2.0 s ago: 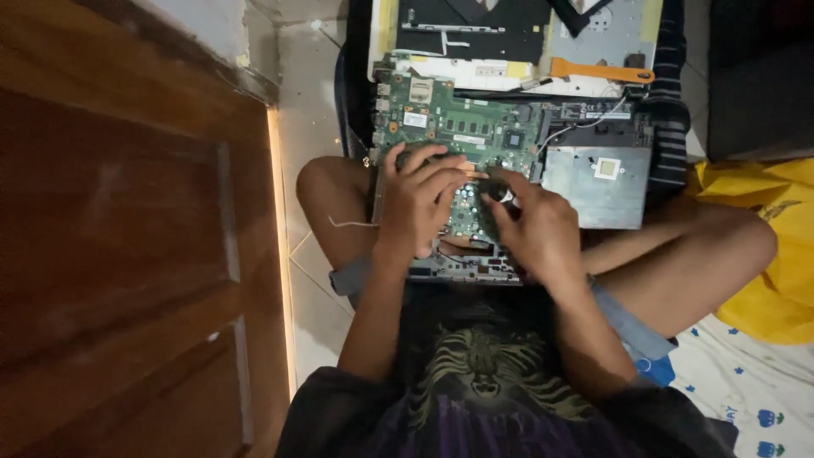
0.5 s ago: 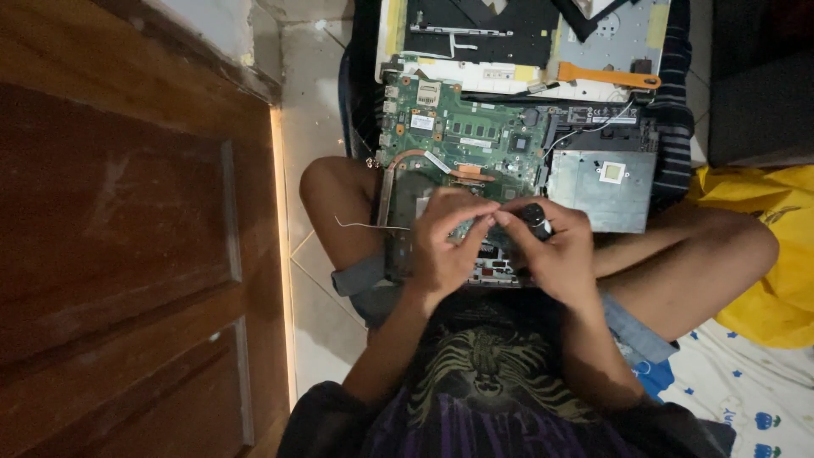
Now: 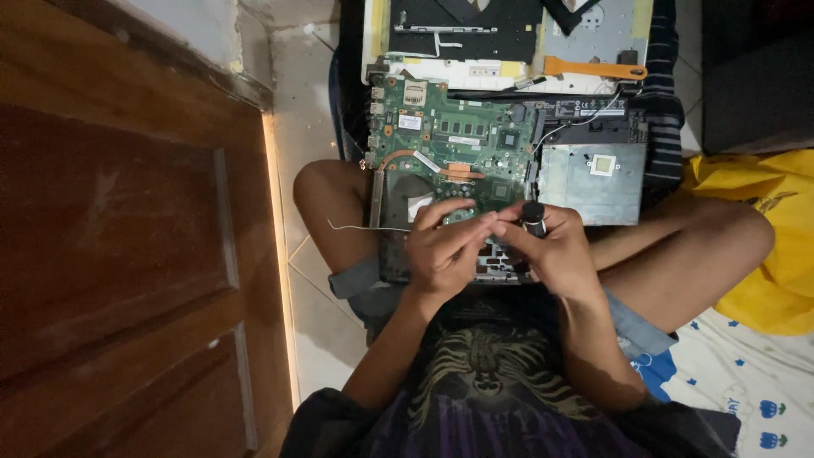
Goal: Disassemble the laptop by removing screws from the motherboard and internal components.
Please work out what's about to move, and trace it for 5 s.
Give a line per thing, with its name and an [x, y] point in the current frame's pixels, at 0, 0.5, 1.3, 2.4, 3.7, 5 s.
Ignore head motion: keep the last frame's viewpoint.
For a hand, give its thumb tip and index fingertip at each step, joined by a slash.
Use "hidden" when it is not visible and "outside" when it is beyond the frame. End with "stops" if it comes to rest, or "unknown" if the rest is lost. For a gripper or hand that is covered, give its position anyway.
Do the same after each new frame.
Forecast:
black and white electric screwdriver: [532, 219] [533, 204] [495, 153] [496, 154] [583, 213] [636, 252]
left hand: [483, 223]/[490, 217] [465, 183]/[463, 170] [465, 173]/[463, 159] [457, 175]/[462, 163] [494, 209]/[501, 204] [518, 235]/[520, 229]
right hand: [490, 228]/[497, 220] [500, 207]/[505, 199] [479, 161]/[485, 159] [484, 171]/[485, 159] [630, 176]/[570, 189] [704, 262]/[643, 232]

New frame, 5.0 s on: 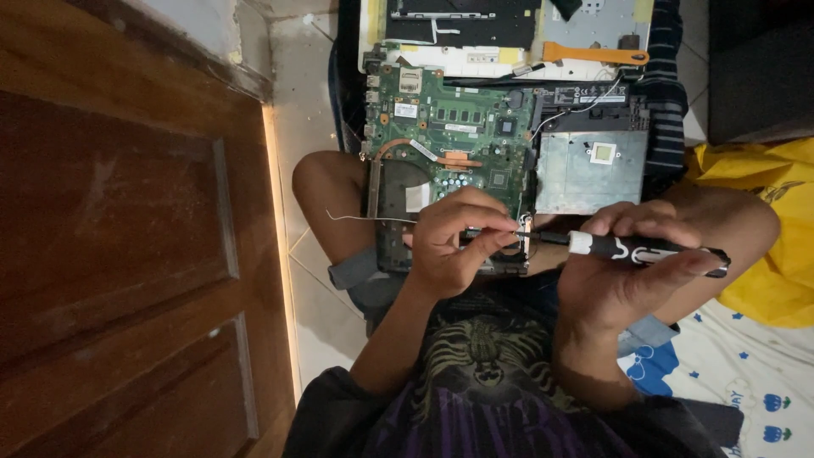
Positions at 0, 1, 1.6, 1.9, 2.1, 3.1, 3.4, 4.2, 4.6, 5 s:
black and white electric screwdriver: [632, 251] [577, 214] [572, 171] [558, 166] [560, 167] [560, 169] [560, 170] [552, 167] stops
left hand: [512, 232]/[514, 226] [483, 212]/[485, 198] [477, 168]/[465, 142] [476, 171]/[467, 156] [471, 174]/[464, 155] [478, 173]/[470, 161] stops
right hand: [702, 261]/[640, 230] [611, 195]/[573, 197] [578, 152]/[584, 159] [556, 146]/[562, 154] [560, 147]/[564, 154] [558, 150]/[565, 155] [561, 150]/[568, 156] [547, 147]/[557, 153] [542, 148]/[552, 153] [539, 145]/[550, 152]

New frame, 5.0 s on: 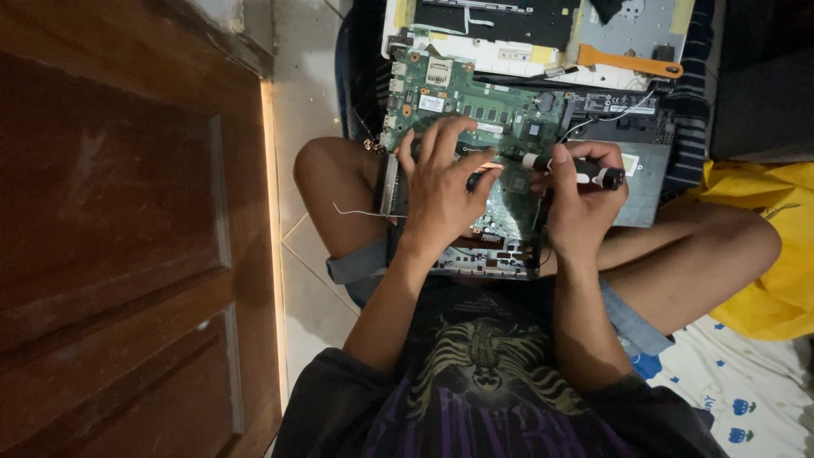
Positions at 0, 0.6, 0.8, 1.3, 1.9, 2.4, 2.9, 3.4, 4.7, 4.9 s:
black and white electric screwdriver: [570, 169] [552, 150] [543, 147] [536, 146] [525, 140] [530, 139] [526, 143] [534, 150] stops
left hand: [499, 170]/[492, 160] [495, 173]/[492, 160] [497, 171]/[496, 162] [496, 171]/[492, 160] [494, 171]/[491, 157] [499, 170]/[490, 162] [496, 167]/[490, 156] [498, 167]/[491, 156] [406, 131]/[383, 99] [416, 136]/[358, 108]
right hand: [564, 146]/[573, 155] [514, 135]/[541, 133] [498, 147]/[526, 129] [517, 145]/[537, 109] [524, 151]/[520, 103] [548, 141]/[531, 95] [524, 137]/[524, 118] [537, 154]/[547, 119] [534, 157]/[550, 128] [560, 154]/[557, 121]

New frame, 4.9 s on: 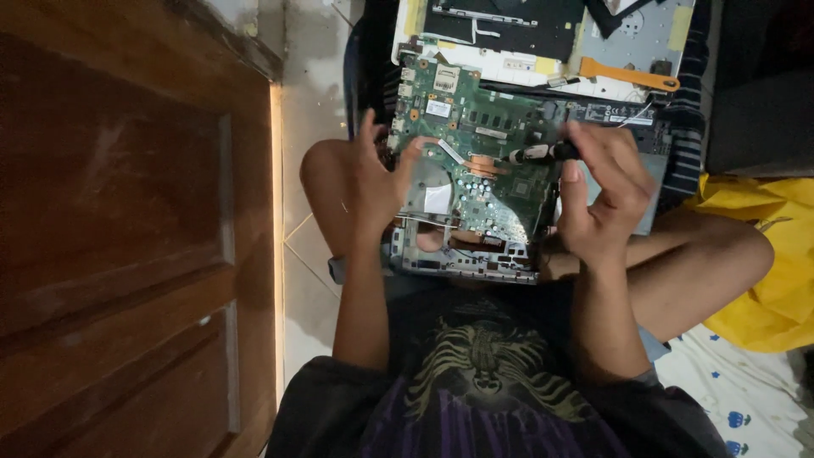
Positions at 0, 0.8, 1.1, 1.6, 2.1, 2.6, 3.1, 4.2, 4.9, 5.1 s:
black and white electric screwdriver: [544, 153] [542, 156] [542, 154] [544, 162] [541, 159] [538, 156] [538, 156] [522, 160] [533, 151] [532, 157]
left hand: [425, 141]/[368, 113] [428, 141]/[402, 141] [435, 143]/[401, 139] [436, 148]/[400, 140] [434, 148]/[397, 142] [438, 125]/[393, 100] [441, 127]/[397, 102] [440, 129]/[409, 111] [436, 127]/[404, 107] [440, 129]/[411, 107]
right hand: [567, 160]/[565, 128] [540, 159]/[575, 141] [533, 154]/[572, 155] [538, 161]/[569, 167] [540, 162]/[568, 153] [550, 163]/[554, 139] [543, 156]/[550, 134] [506, 162]/[508, 148] [523, 157]/[535, 126] [511, 164]/[528, 131]

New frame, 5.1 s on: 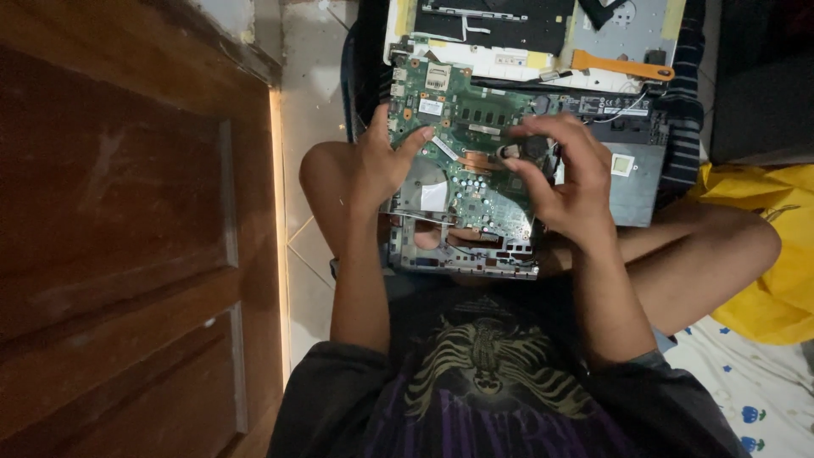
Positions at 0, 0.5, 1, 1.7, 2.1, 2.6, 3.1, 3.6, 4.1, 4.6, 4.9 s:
black and white electric screwdriver: [525, 149] [532, 153] [540, 149] [530, 154] [528, 153] [574, 151] [656, 159] [633, 154] [623, 170] [618, 177] [603, 177]
left hand: [435, 126]/[408, 105] [438, 126]/[402, 106] [472, 166]/[463, 148] [480, 177]/[477, 170] [477, 179]/[477, 174] [478, 177]/[477, 170] [485, 176]/[485, 160] [484, 178]/[483, 160] [514, 188]/[509, 162] [485, 179]/[488, 168] [447, 162]/[460, 147]
right hand: [505, 156]/[520, 123] [497, 150]/[524, 130] [501, 153]/[527, 129] [513, 161]/[513, 137] [493, 153]/[536, 152] [550, 135]/[591, 140] [660, 143]/[681, 153] [632, 143]/[648, 147] [627, 161]/[635, 159] [617, 171]/[623, 166] [606, 172]/[617, 166]

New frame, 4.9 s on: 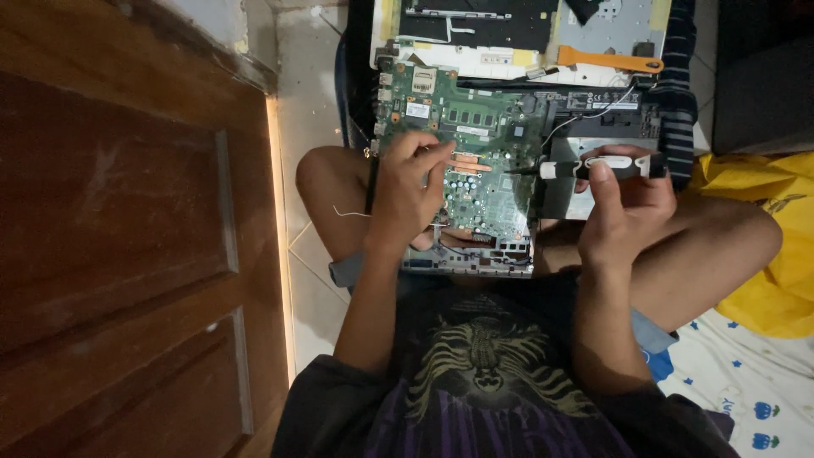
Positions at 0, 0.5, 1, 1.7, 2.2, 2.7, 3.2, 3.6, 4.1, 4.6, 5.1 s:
black and white electric screwdriver: [598, 167] [582, 170] [560, 169] [580, 170] [583, 185] [588, 193] [587, 195] [576, 201] [550, 209] [534, 214] [541, 217]
left hand: [441, 157]/[454, 142] [452, 150]/[441, 156] [459, 155]/[452, 151] [478, 169]/[481, 165] [479, 183]/[481, 168] [483, 189]/[486, 173] [469, 187]/[487, 172] [468, 181]/[482, 165] [459, 177]/[475, 159] [452, 170]/[467, 154] [459, 181]/[472, 165]
right hand: [600, 161]/[611, 154] [578, 165]/[595, 155] [553, 164]/[566, 155] [573, 168]/[586, 152] [583, 189]/[597, 164] [591, 197]/[604, 173] [592, 204]/[604, 177] [576, 212]/[598, 186] [555, 218]/[571, 203] [536, 225]/[563, 214] [548, 222]/[562, 218]

